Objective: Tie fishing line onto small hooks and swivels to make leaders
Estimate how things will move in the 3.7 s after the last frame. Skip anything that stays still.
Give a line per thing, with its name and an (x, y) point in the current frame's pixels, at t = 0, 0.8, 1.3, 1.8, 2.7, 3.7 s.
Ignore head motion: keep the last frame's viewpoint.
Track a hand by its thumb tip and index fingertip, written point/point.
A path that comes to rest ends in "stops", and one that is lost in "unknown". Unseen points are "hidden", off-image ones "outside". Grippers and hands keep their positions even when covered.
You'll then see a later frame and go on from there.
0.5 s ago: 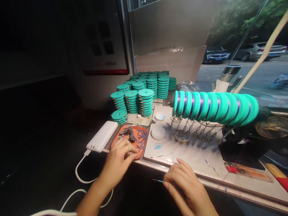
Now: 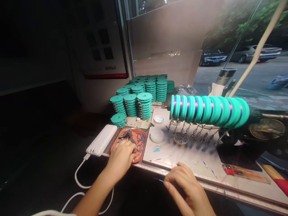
fishing line with thin blue sleeve: (161, 181) (161, 189) (163, 179) (162, 184) (162, 186) (162, 188)
left hand: (133, 153)/(136, 156) (152, 183)/(147, 175) (148, 171)/(155, 166) (161, 184)/(163, 187) (158, 184)/(158, 188) (160, 188)/(159, 188)
right hand: (168, 182)/(168, 189) (169, 192)/(167, 195) (170, 183)/(169, 189) (168, 185)/(166, 190) (170, 186)/(167, 191) (168, 188)/(165, 189)

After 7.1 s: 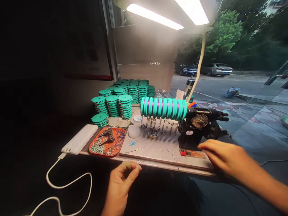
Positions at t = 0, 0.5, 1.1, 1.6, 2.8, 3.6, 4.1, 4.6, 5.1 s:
red and orange lighter: (193, 154) (183, 210) (179, 201) hidden (116, 144) (116, 126) (113, 124) (116, 126) (116, 126)
left hand: (139, 169)/(138, 169) (138, 169)/(137, 170) (141, 165)/(138, 164) (124, 159)/(123, 164) (117, 151)/(116, 156) (117, 151)/(119, 154) (116, 158)/(120, 161) (128, 173)/(131, 175) (132, 174)/(133, 174)

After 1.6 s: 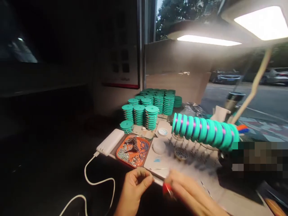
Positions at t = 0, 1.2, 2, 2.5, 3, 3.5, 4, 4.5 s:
red and orange lighter: hidden (147, 153) (146, 135) (141, 131) (147, 135) stops
left hand: (155, 175)/(153, 180) (147, 163)/(145, 167) (148, 163)/(149, 166) (146, 170)/(149, 174) (160, 193)/(161, 195) (163, 196)/(163, 194) (161, 193)/(162, 195) (159, 193)/(157, 199)

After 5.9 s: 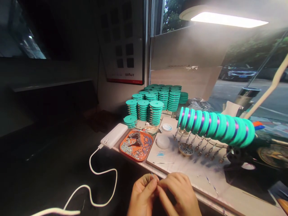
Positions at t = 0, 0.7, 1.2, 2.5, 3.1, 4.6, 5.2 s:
fishing line with thin blue sleeve: (158, 186) (157, 185) (157, 184) (152, 181) (159, 174) (158, 175) (159, 172)
left hand: (157, 179)/(157, 180) (157, 182)/(156, 183) (156, 182)/(154, 181) (148, 178)/(149, 183) (143, 153)/(146, 157) (140, 150)/(144, 149) (159, 173)/(157, 174)
right hand: (161, 187)/(160, 191) (160, 186)/(159, 189) (163, 186)/(161, 189) (161, 182)/(157, 185) (166, 173)/(162, 176) (164, 176)/(162, 179) (163, 175)/(160, 176)

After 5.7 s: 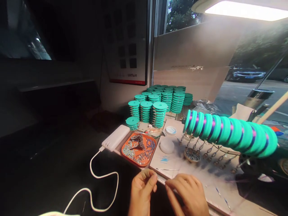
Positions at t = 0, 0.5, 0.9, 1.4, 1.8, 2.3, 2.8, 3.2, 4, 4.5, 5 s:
red and orange lighter: (153, 131) (153, 131) (153, 131) (153, 131) (153, 131) (145, 126) (161, 160) (164, 165) stops
left hand: (158, 174)/(158, 176) (161, 178)/(159, 179) (161, 180)/(159, 181) (162, 180)/(160, 183) (161, 175)/(160, 184) (158, 167)/(157, 176) (163, 168)/(160, 173) (166, 171)/(162, 174) (164, 173)/(159, 175) stops
right hand: (171, 186)/(167, 188) (166, 183)/(162, 185) (165, 184)/(162, 187) (165, 185)/(161, 187) (154, 140)/(152, 142) (143, 127)/(144, 124) (155, 151)/(166, 164) (155, 155)/(167, 167) (156, 156)/(167, 168) stops

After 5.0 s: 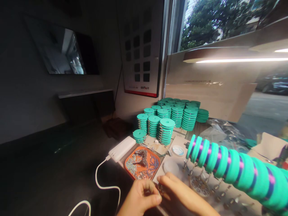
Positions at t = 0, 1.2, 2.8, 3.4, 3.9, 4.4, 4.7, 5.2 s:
red and orange lighter: (162, 190) (164, 191) (167, 174) (165, 186) (158, 167) (154, 153) (152, 147) (154, 147)
left hand: (161, 199)/(157, 200) (165, 206)/(162, 207) (165, 205)/(161, 204) (167, 201)/(163, 199) (165, 204)/(160, 198) (165, 204)/(162, 204) (161, 196)/(159, 200) (155, 203)/(154, 206)
right hand: (156, 178)/(166, 193) (159, 179)/(165, 194) (164, 159)/(168, 186) (160, 174)/(165, 192) unknown

